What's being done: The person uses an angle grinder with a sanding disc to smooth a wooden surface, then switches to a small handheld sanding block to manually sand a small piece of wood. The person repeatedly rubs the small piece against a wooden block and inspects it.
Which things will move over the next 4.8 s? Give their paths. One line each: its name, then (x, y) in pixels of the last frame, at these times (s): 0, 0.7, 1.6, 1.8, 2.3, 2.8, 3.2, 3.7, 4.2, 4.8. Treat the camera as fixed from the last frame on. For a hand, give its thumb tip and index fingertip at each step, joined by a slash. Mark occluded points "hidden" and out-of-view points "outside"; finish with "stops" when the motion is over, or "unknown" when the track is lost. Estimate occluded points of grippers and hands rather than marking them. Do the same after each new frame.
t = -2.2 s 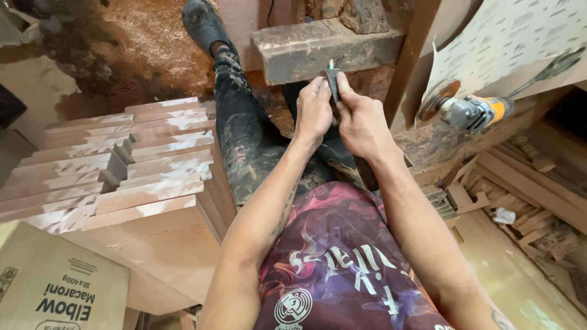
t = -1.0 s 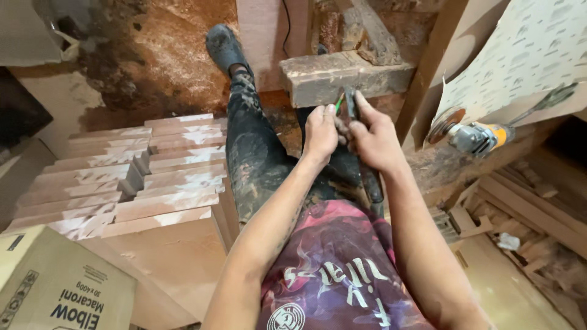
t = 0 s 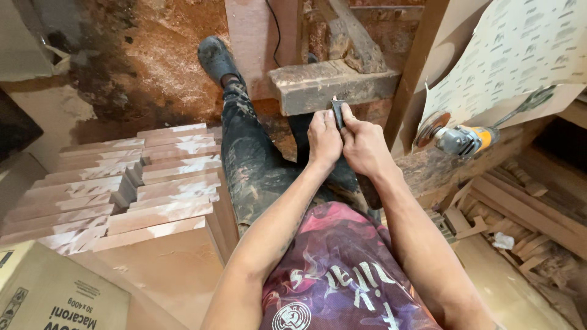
metal chisel with dark handle: (338, 116) (341, 117) (344, 113) (344, 111) (343, 113) (390, 183) outside outside outside outside
short green pencil: (334, 102) (336, 102) (341, 99) (340, 96) (339, 96) (378, 150) (447, 294) outside outside outside
left hand: (329, 111)/(333, 116) (329, 109)/(338, 119) (332, 106)/(341, 115) (333, 105)/(342, 117) (331, 104)/(343, 113) (371, 163)/(381, 170) (446, 320)/(451, 274) outside outside outside
right hand: (344, 129)/(345, 104) (349, 127)/(348, 101) (349, 127)/(350, 102) (348, 125)/(351, 100) (348, 125)/(350, 97) (395, 202)/(396, 159) outside/(503, 328) outside outside outside

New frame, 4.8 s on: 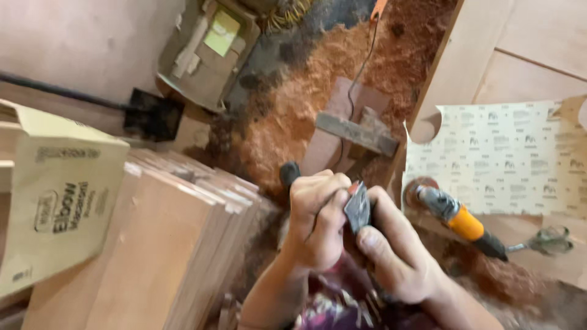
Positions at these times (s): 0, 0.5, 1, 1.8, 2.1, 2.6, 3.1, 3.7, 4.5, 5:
metal chisel with dark handle: (359, 215) (369, 212) (448, 208) (359, 212) (363, 210) (545, 214) (388, 218) (381, 226) (375, 232) (374, 234)
short green pencil: (352, 190) (366, 182) (359, 184) (348, 188) (357, 184) (371, 189) (385, 194) (371, 210) (364, 208) (364, 216)
left hand: (344, 197)/(350, 206) (356, 195)/(363, 195) (357, 222)/(368, 206) (334, 194)/(346, 186) (346, 190)/(359, 178) (366, 189)/(381, 172) (375, 198)/(379, 193) (357, 217)/(365, 198) (356, 211)/(373, 183) (368, 220)/(367, 198)
right hand: (361, 234)/(350, 222) (375, 234)/(356, 220) (407, 206)/(410, 198) (368, 230)/(352, 213) (372, 231)/(353, 207) (515, 204)/(490, 203) (391, 239)/(374, 214) (384, 248)/(376, 227) (389, 252)/(359, 215) (382, 253)/(365, 222)

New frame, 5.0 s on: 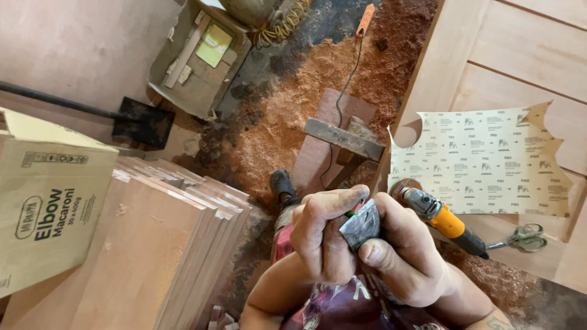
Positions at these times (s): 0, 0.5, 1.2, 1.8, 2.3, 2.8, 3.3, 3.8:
metal chisel with dark handle: (361, 230) (383, 204) (362, 218) (398, 196) (351, 210) (361, 219) (364, 211) (352, 213)
short green pencil: (351, 212) (352, 207) (352, 198) (328, 197) (337, 189) (341, 214) (341, 194) (341, 194)
left hand: (355, 216)/(354, 195) (335, 211)/(345, 178) (337, 205)/(350, 194) (314, 190)/(330, 184) (327, 194)/(335, 186) (326, 223)/(334, 208) (330, 199)/(339, 179) (333, 199)/(338, 191)
right hand: (370, 248)/(353, 220) (384, 227)/(372, 213) (367, 235)/(353, 216) (394, 208)/(381, 192) (363, 226)/(334, 207) (361, 228)/(358, 207) (367, 228)/(354, 214) (361, 232)/(344, 221)

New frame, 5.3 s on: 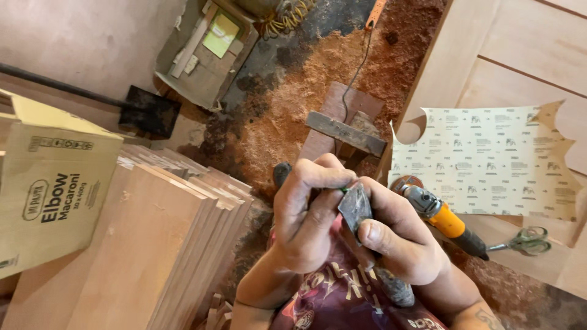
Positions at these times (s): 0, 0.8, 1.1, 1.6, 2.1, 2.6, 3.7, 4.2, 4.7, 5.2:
metal chisel with dark handle: (356, 211) (354, 206) (482, 185) (360, 202) (393, 197) (362, 195) (396, 194) (366, 204) (373, 210) (388, 207)
short green pencil: (345, 189) (340, 189) (327, 176) (350, 184) (321, 192) (342, 183) (344, 183) (356, 184) (355, 198) (347, 193)
left hand: (338, 190)/(343, 186) (329, 200)/(328, 195) (318, 184)/(328, 175) (332, 188)/(345, 178) (310, 194)/(324, 178) (333, 186)/(341, 178) (334, 189)/(345, 176) (344, 191)/(357, 176) (342, 202)/(353, 190) (339, 196)/(350, 181)
right hand: (369, 225)/(344, 217) (359, 221)/(361, 213) (397, 209)/(396, 194) (366, 222)/(350, 206) (397, 206)/(391, 196) (365, 209)/(351, 196) (392, 201)/(384, 189) (374, 220)/(353, 205) (371, 225)/(368, 215) (385, 218)/(380, 205)

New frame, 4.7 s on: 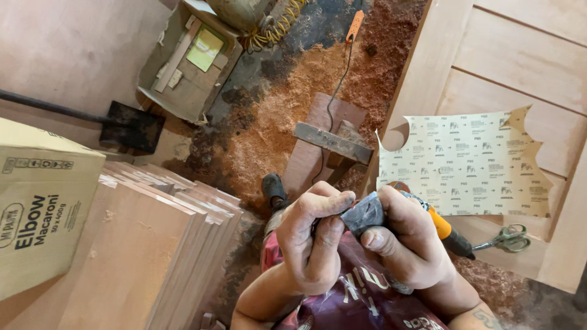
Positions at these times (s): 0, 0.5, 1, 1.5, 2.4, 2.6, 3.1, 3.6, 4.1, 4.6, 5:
metal chisel with dark handle: (365, 218) (379, 214) (380, 210) (361, 218) (361, 231) (363, 230) (454, 203) (372, 216) (364, 228) (375, 222) (358, 227)
left hand: (335, 213)/(344, 200) (331, 207)/(341, 192) (339, 222)/(345, 210) (330, 209)/(340, 195) (339, 216)/(347, 201) (339, 214)/(346, 201) (339, 218)/(348, 208) (347, 216)/(350, 200) (344, 219)/(348, 206) (329, 206)/(338, 195) (335, 210)/(342, 201)
right hand: (365, 234)/(360, 223) (378, 226)/(371, 213) (388, 223)/(379, 216) (368, 236)/(352, 217) (375, 250)/(354, 230) (377, 247)/(351, 226) (430, 221)/(420, 213) (379, 234)/(366, 225) (373, 247)/(362, 234) (378, 236)/(371, 223) (366, 245)/(351, 237)

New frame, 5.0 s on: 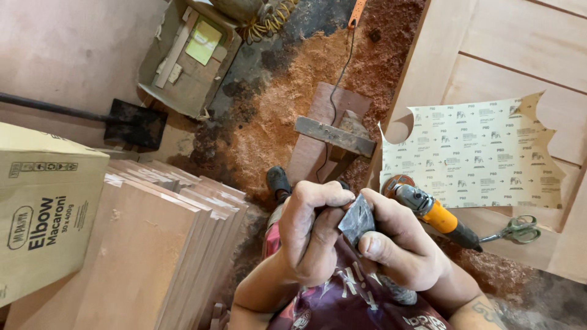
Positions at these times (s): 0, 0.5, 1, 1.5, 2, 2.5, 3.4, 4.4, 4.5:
metal chisel with dark handle: (358, 224) (396, 205) (370, 218) (364, 212) (359, 221) (375, 208) (357, 214) (360, 211) (369, 206)
short green pencil: (346, 206) (348, 210) (351, 214) (349, 198) (345, 210) (333, 210) (332, 213) (332, 210) (338, 209)
left hand: (334, 206)/(341, 197) (335, 208)/(342, 200) (341, 215)/(345, 206) (341, 206)/(344, 193) (336, 218)/(340, 207) (337, 215)/(332, 202) (333, 211)/(350, 195) (337, 210)/(349, 200) (341, 208)/(352, 197)
right hand: (366, 242)/(351, 233) (388, 230)/(377, 211) (376, 235)/(363, 224) (371, 230)/(359, 219) (360, 237)/(357, 222) (377, 227)/(368, 216) (368, 229)/(352, 215) (368, 227)/(352, 218) (373, 225)/(359, 216)

